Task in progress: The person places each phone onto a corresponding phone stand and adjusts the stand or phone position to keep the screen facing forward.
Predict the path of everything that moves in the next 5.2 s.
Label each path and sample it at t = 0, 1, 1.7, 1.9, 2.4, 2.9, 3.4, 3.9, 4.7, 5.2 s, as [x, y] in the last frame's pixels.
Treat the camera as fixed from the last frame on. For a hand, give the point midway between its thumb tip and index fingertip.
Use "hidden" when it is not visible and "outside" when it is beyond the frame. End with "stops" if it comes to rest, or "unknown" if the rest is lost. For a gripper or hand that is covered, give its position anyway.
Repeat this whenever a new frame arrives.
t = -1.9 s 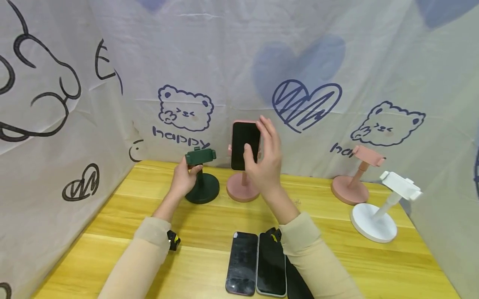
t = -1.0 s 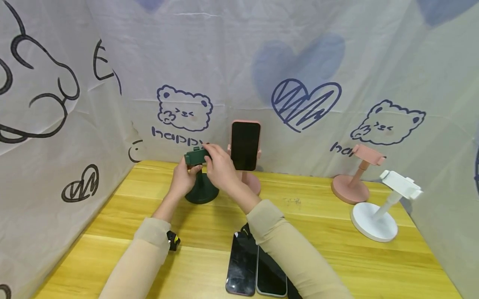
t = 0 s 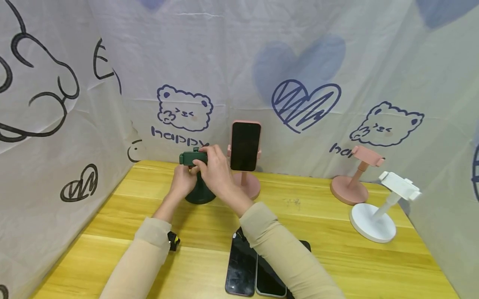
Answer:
phone with purple edge: [241, 265] [241, 265] [241, 265] [241, 265] [241, 265] [241, 265] [241, 265] [242, 263] [241, 246] [244, 230]
left hand: [199, 163] [176, 152] [184, 155] stops
right hand: [199, 154] [200, 153] [200, 154] [204, 154] [225, 175] [234, 213] [239, 240] [239, 244] [239, 225] [246, 214]

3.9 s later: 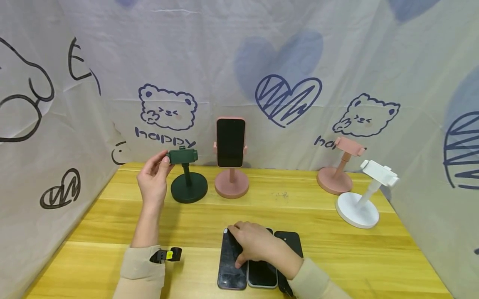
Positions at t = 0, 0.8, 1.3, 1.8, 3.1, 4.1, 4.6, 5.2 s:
phone with purple edge: [232, 258] [231, 242] [232, 226] [234, 204] [240, 186] [238, 173] [237, 171] [224, 154]
left hand: [170, 154] [170, 154] [170, 154] [170, 150] [230, 185] [224, 178] [221, 175] [168, 152]
right hand: [229, 241] [229, 222] [235, 211] [241, 191] [248, 176] [244, 174] [243, 174] [232, 157]

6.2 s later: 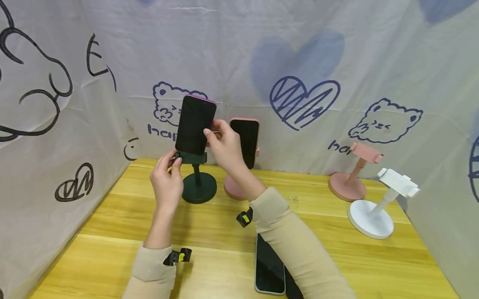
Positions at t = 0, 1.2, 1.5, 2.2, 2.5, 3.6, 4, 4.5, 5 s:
phone with purple edge: [195, 125] [197, 131] [194, 132] [189, 136] [188, 136] [189, 136] [189, 137] [189, 140] [189, 145]

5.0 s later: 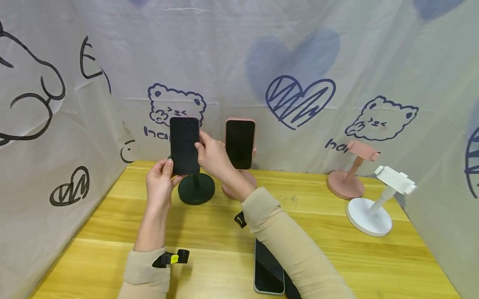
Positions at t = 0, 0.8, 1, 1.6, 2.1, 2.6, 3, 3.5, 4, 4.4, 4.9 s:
dark green phone stand: [195, 179] [194, 182] [193, 182] [194, 183] [197, 186] [198, 189] [201, 185] [199, 195] [201, 190] stops
phone with purple edge: [185, 146] [185, 146] [185, 146] [185, 148] [185, 153] [186, 157] stops
right hand: [197, 137] [197, 122] [194, 122] [195, 125] [195, 130] [196, 133] [197, 134] [198, 134] [212, 143] [255, 149] [319, 164]

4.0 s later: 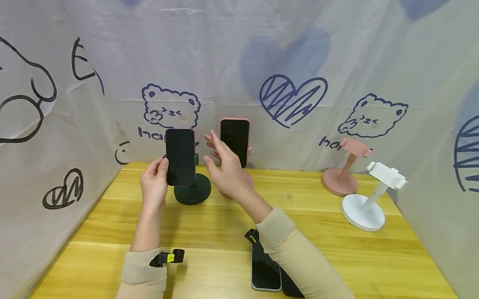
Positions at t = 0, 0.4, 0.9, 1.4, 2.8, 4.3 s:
pink phone stand: [346, 168] [346, 168] [346, 168] [349, 164] [318, 171] [278, 177]
left hand: [169, 157] [169, 157] [169, 157] [170, 157] [170, 157] [192, 147]
right hand: [207, 142] [250, 148] [313, 161] [345, 162] [317, 158] [276, 162]

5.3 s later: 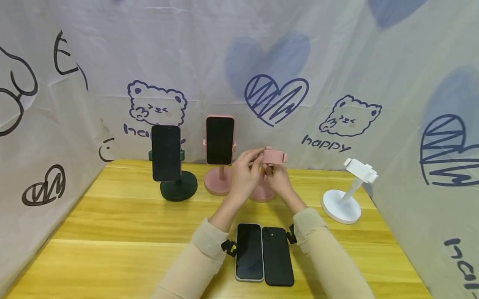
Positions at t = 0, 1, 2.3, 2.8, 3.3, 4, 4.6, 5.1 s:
black phone: [278, 256] [278, 256] [278, 256] [279, 254] [281, 253] [268, 218] [257, 192] [260, 186]
left hand: [260, 153] [258, 153] [258, 153] [258, 153] [259, 153] [249, 161] [246, 182] [248, 190]
right hand: [261, 160] [264, 162] [269, 242] [269, 235] [273, 233] [268, 205] [264, 185] [263, 181]

